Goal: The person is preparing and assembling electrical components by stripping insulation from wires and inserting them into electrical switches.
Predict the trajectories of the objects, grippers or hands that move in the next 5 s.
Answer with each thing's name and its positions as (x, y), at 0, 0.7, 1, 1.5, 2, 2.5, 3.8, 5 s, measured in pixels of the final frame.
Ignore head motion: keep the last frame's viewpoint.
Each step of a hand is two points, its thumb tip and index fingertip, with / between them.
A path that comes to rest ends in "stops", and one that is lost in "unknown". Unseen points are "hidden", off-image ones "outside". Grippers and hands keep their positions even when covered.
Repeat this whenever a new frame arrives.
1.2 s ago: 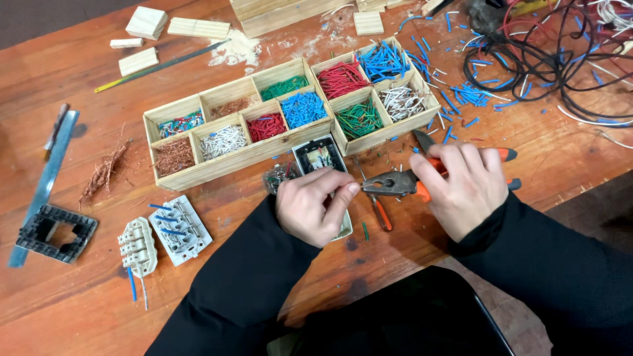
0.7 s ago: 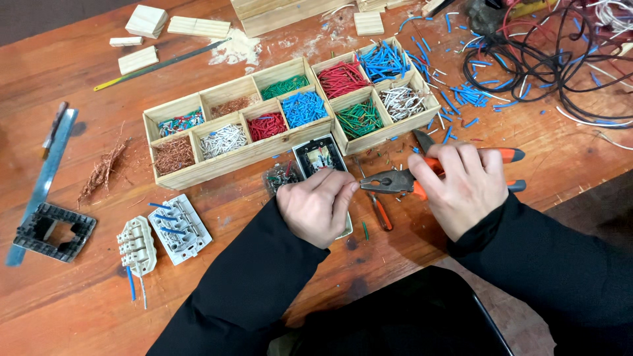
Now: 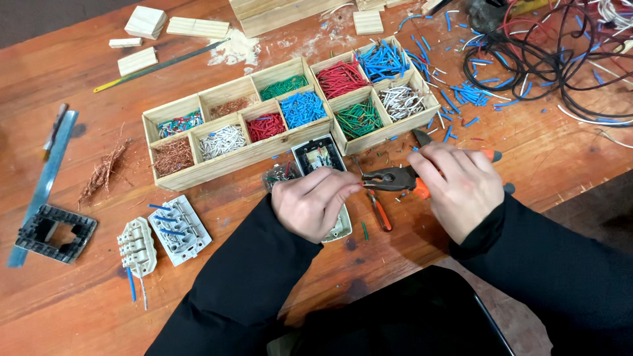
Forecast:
left hand: (355, 182)/(357, 185) (353, 180)/(352, 186) (353, 180)/(351, 192) (353, 186)/(357, 188) (350, 178)/(352, 185) (346, 175)/(349, 178) (345, 177)/(335, 202) (345, 175)/(344, 190)

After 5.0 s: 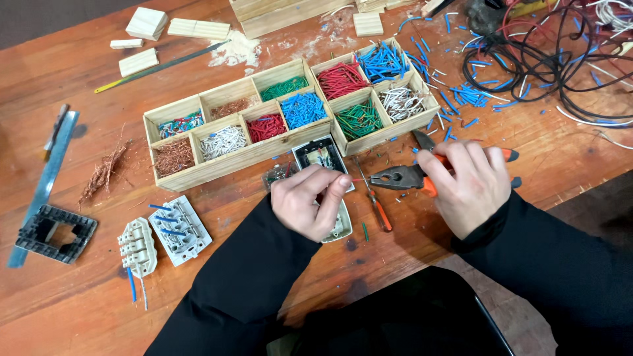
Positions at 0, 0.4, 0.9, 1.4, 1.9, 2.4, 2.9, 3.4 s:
orange-handled combination pliers: (424, 177) (425, 175) (424, 178) (426, 180) (425, 176) (424, 178) (447, 167) (413, 185)
left hand: (345, 175)/(345, 190) (348, 175)/(353, 181) (347, 177)/(344, 195) (348, 175)/(339, 212) (351, 174)/(351, 189) (354, 178)/(355, 188) (341, 169)/(346, 184) (346, 184)/(349, 180)
right hand: (448, 164)/(423, 158) (456, 169)/(419, 154) (449, 165)/(421, 157) (450, 166)/(422, 160) (454, 170)/(419, 153) (453, 172)/(421, 157) (449, 178)/(444, 148) (410, 204)/(417, 170)

